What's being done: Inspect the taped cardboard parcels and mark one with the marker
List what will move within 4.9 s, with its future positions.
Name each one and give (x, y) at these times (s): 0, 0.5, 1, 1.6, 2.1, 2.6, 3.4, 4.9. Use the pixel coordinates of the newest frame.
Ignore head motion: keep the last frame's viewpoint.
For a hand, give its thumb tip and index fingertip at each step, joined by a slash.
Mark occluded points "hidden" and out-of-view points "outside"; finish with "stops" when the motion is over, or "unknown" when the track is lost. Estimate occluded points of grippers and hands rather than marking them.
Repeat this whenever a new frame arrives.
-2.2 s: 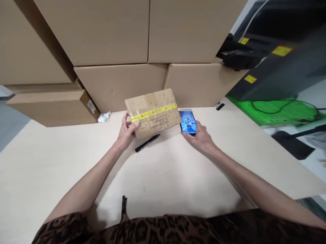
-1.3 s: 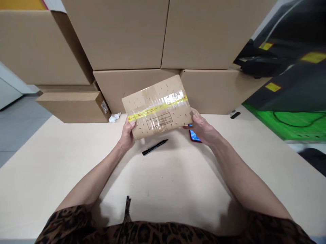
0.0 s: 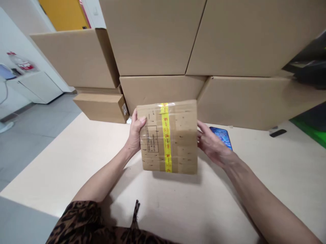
small cardboard parcel with yellow tape: (168, 137) (198, 118) (196, 122) (194, 113) (180, 127) (186, 128) (182, 105) (200, 124)
left hand: (145, 117)/(143, 107) (157, 130)/(159, 111) (159, 129)/(159, 112) (159, 130)/(159, 114) (148, 120)/(151, 113) (127, 109)/(155, 102) (148, 117)/(144, 107) (164, 146)/(153, 103)
right hand: (200, 137)/(189, 119) (206, 128)/(203, 115) (223, 125)/(219, 106) (228, 123)/(225, 103) (214, 138)/(217, 101) unknown

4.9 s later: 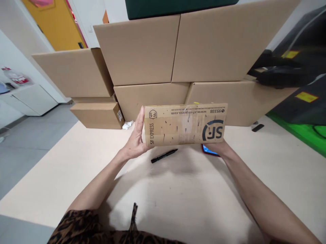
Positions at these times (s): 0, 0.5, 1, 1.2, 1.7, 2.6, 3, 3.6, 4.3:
small cardboard parcel with yellow tape: (185, 124) (192, 123) (185, 117) (177, 111) (180, 117) (185, 126) (185, 127) (173, 115) (157, 115)
left hand: (156, 145)/(145, 109) (140, 136)/(151, 111) (148, 123)/(150, 112) (144, 126)/(145, 113) (148, 131)/(145, 113) (171, 156)/(158, 116) (170, 154)/(162, 117) (166, 149)/(151, 115) (154, 140)/(137, 109)

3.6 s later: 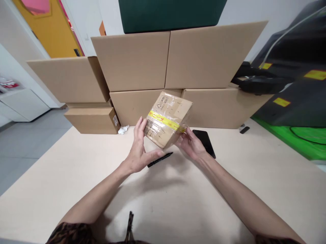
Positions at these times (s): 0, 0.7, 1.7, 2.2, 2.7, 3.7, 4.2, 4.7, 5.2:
small cardboard parcel with yellow tape: (168, 120) (152, 119) (167, 131) (164, 129) (162, 126) (156, 126) (154, 123) stops
smartphone with red edges: (205, 142) (205, 142) (205, 142) (205, 142) (205, 142) (228, 114) (222, 101) (217, 105) (188, 122)
black marker pen: (160, 159) (157, 161) (239, 158) (245, 143) (187, 174) stops
left hand: (161, 153)/(146, 120) (150, 144)/(133, 114) (159, 154)/(154, 126) (157, 151)/(151, 124) (157, 151)/(146, 121) (152, 143)/(143, 118) stops
right hand: (185, 125)/(180, 128) (168, 164)/(160, 166) (196, 143)/(193, 147) (204, 149)/(214, 161) (187, 156)/(194, 159) (232, 124)/(237, 112) (217, 109)/(232, 94) (213, 117)/(227, 99) (194, 129)/(199, 113)

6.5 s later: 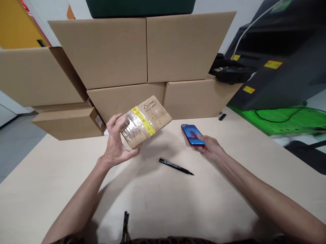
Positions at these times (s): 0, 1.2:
right hand: (192, 133)/(198, 138) (208, 149)/(208, 142)

